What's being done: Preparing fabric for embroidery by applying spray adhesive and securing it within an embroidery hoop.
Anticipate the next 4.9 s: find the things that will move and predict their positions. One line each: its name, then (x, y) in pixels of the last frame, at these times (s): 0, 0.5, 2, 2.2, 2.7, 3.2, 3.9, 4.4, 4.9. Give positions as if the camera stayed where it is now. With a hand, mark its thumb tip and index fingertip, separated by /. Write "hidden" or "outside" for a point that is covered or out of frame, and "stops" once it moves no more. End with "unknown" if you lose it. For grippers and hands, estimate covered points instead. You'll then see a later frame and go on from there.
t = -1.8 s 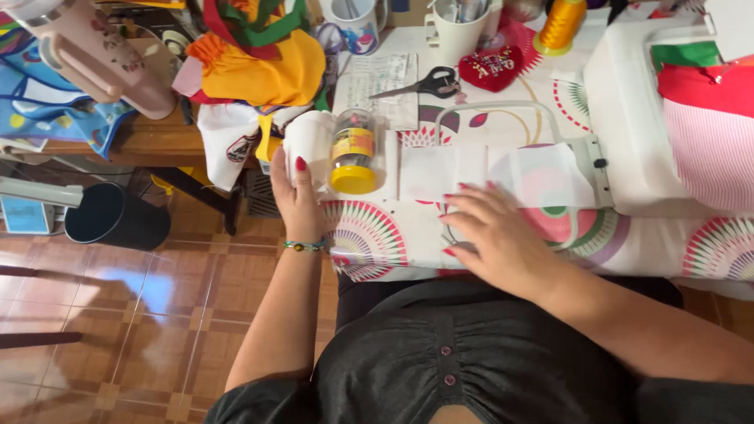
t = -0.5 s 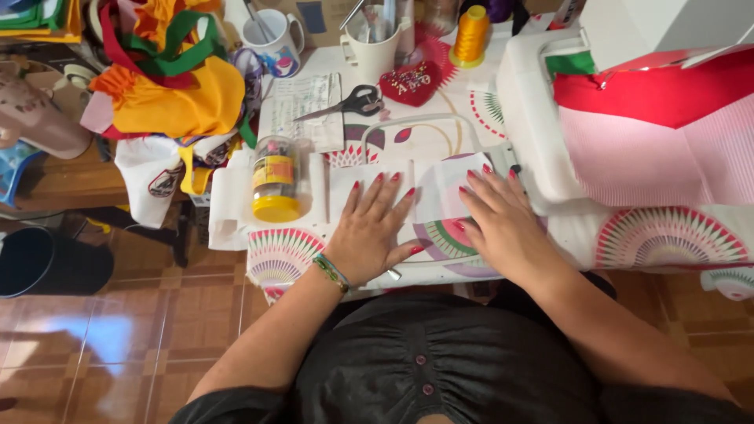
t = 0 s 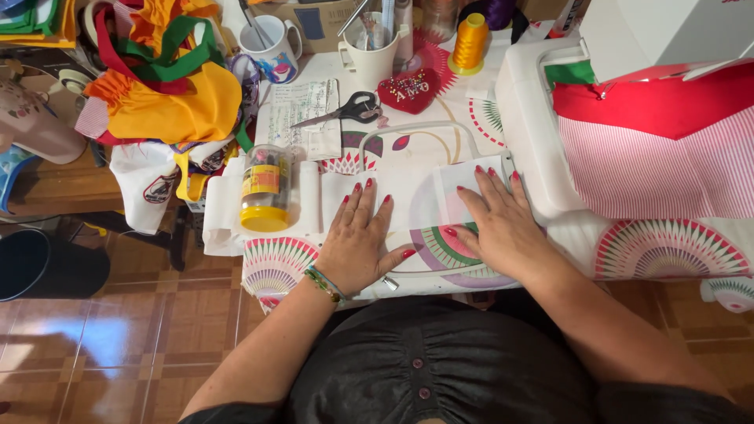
pink striped fabric with red band: (657, 144) (657, 144) (657, 144) (657, 144) (657, 144) (657, 144) (728, 143) outside (641, 128)
clear jar with yellow lid: (265, 188) (258, 183) (288, 180) (281, 182) stops
white rolled stabilizer strip: (313, 198) (318, 202) (335, 193) (336, 194) (322, 198) stops
left hand: (414, 254)/(389, 200) (284, 201)/(233, 160) (325, 214)/(259, 168) (332, 217)/(280, 168) (411, 257)/(386, 207) (412, 256)/(380, 205) (409, 254)/(380, 206) (404, 252)/(379, 207) (405, 248)/(379, 205)
right hand: (453, 228)/(462, 188) (461, 233)/(464, 191) (456, 229)/(461, 187) (457, 231)/(463, 189) (454, 232)/(460, 188) (457, 231)/(462, 186) (624, 214)/(610, 177) (710, 149)/(704, 137) (712, 127)/(696, 128)

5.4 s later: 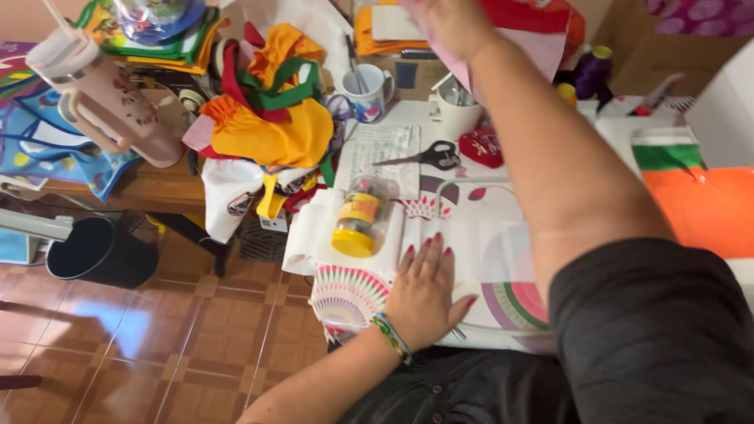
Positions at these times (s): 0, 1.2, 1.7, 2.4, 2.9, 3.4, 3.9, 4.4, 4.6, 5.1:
pink striped fabric with red band: (518, 35) (437, 47) stops
orange fabric with green band: (701, 203) outside outside outside outside outside outside (730, 223) (708, 228) (684, 227)
right hand: outside (719, 242)/(706, 231) outside (724, 304)/outside (707, 278)/(706, 270) outside outside outside/(742, 255) (745, 258)/(741, 247) outside

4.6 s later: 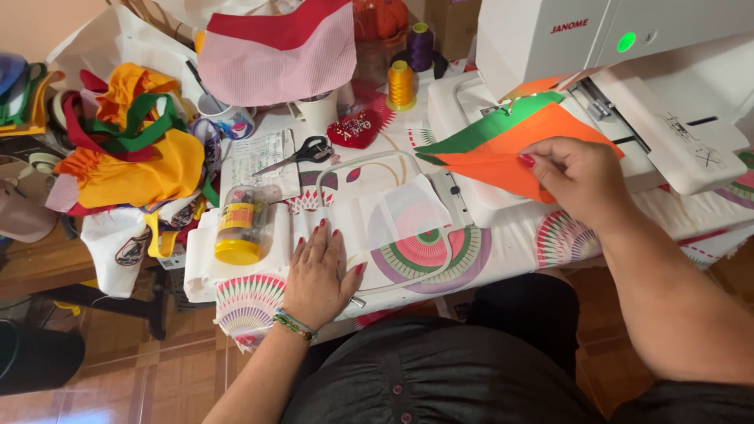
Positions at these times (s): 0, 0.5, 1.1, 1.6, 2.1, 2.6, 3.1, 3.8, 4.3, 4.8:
pink striped fabric with red band: (278, 53) (278, 53) (278, 53) (278, 53) (293, 48) (270, 95) (414, 231) (431, 246) stops
orange fabric with green band: (516, 147) (504, 152) (455, 158) (303, 111) (312, 173) (312, 173) (312, 173) (309, 172) (288, 136) (257, 84)
right hand: (527, 161)/(525, 154) (534, 154)/(535, 148) (472, 46)/(468, 27) (264, 70)/(256, 65) (337, 43)/(349, 49) (309, 63)/(305, 55) (429, 189)/(441, 195) (361, 151)/(371, 141) unknown

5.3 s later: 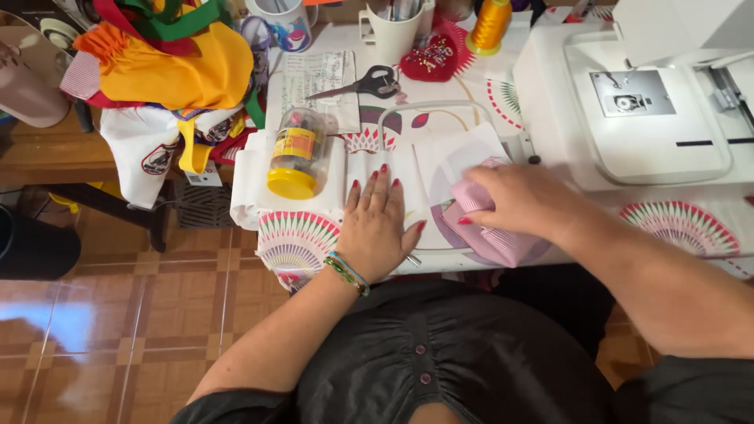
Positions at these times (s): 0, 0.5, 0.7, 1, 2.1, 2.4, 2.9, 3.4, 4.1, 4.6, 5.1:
pink striped fabric with red band: (489, 224) (517, 206) (503, 226) (503, 218) (451, 219) (453, 222) (461, 226) (439, 204) stops
left hand: (425, 226)/(397, 183) (424, 228)/(401, 190) (421, 217)/(401, 201) (414, 212)/(401, 192) (372, 183)/(379, 145) (389, 181)/(388, 164) (378, 182)/(387, 174) (392, 181)/(381, 171) (373, 164)/(379, 149) (375, 163)/(381, 150) (372, 158)/(377, 147)
right hand: (472, 211)/(467, 175) (592, 170)/(622, 165) (553, 206)/(557, 195) (506, 298)/(510, 263) (411, 175)/(410, 168) (430, 178)/(429, 165) (515, 195)/(506, 176) (490, 158)/(490, 151) (498, 162)/(499, 156) (498, 152)/(491, 149) (500, 148)/(495, 148)

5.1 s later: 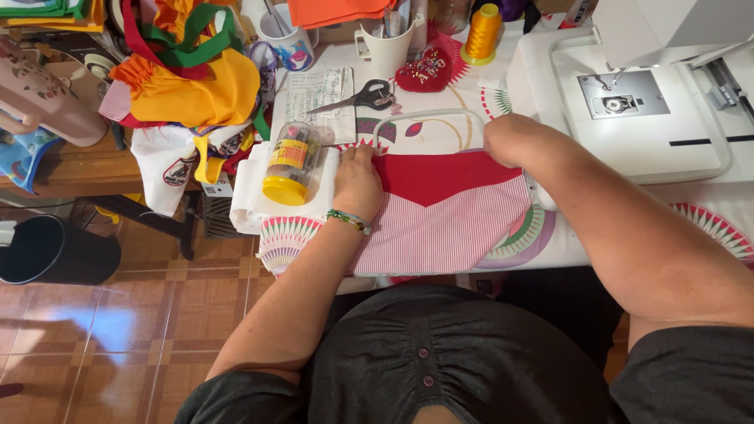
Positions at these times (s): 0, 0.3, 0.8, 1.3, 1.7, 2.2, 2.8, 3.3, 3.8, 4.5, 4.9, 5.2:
left hand: (368, 168)/(373, 158) (368, 165)/(371, 157) (375, 161)/(386, 131) (417, 206)/(391, 168) (422, 208)/(394, 168) (421, 211)/(400, 171) (422, 212)/(402, 171) (425, 213)/(400, 171) (424, 216)/(387, 171) stops
right hand: (494, 156)/(490, 156) (501, 149)/(490, 142) (511, 154)/(490, 144) (493, 150)/(487, 137) (492, 131)/(480, 114) (475, 181)/(474, 159) (464, 215)/(487, 175) (458, 223)/(478, 174) (459, 223)/(479, 172) (431, 228)/(435, 177) (472, 217)/(483, 181) (529, 242)/(543, 217)

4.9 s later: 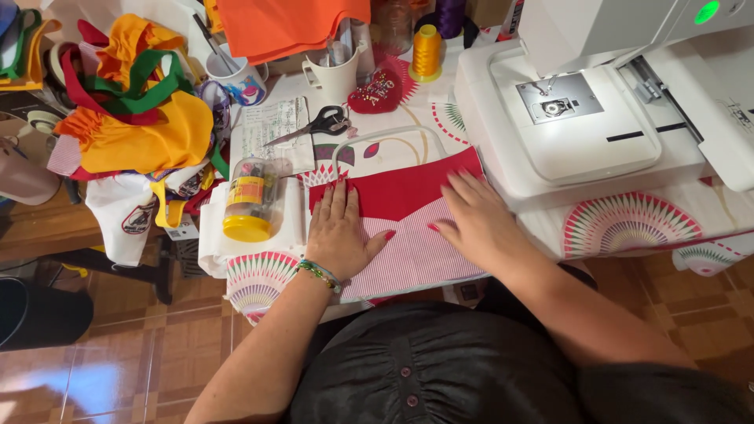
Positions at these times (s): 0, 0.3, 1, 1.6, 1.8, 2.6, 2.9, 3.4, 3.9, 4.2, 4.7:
pink striped fabric with red band: (403, 224) (407, 223) (402, 225) (394, 229) (394, 229) (387, 228) (388, 226) (390, 226) (386, 227) stops
clear jar with yellow lid: (251, 200) (251, 200) (251, 200) (251, 200) (251, 200) (251, 200) (254, 194) (253, 195) (251, 193) (235, 199) (256, 196)
white rolled stabilizer strip: (293, 210) (293, 210) (293, 210) (293, 210) (293, 210) (293, 209) (292, 209) (293, 209) (291, 209) (277, 211) (291, 211)
left hand: (394, 233)/(353, 191) (393, 234)/(352, 189) (393, 233)/(353, 190) (383, 223)/(351, 192) (376, 218)/(352, 189) (217, 224)/(189, 209) (283, 220)/(227, 184) (278, 222)/(235, 186) (274, 224)/(236, 188) (261, 224)/(220, 192) (283, 222)/(237, 193)
right hand: (436, 226)/(442, 189) (494, 244)/(504, 217) (468, 242)/(454, 225) (459, 245)/(449, 234) stops

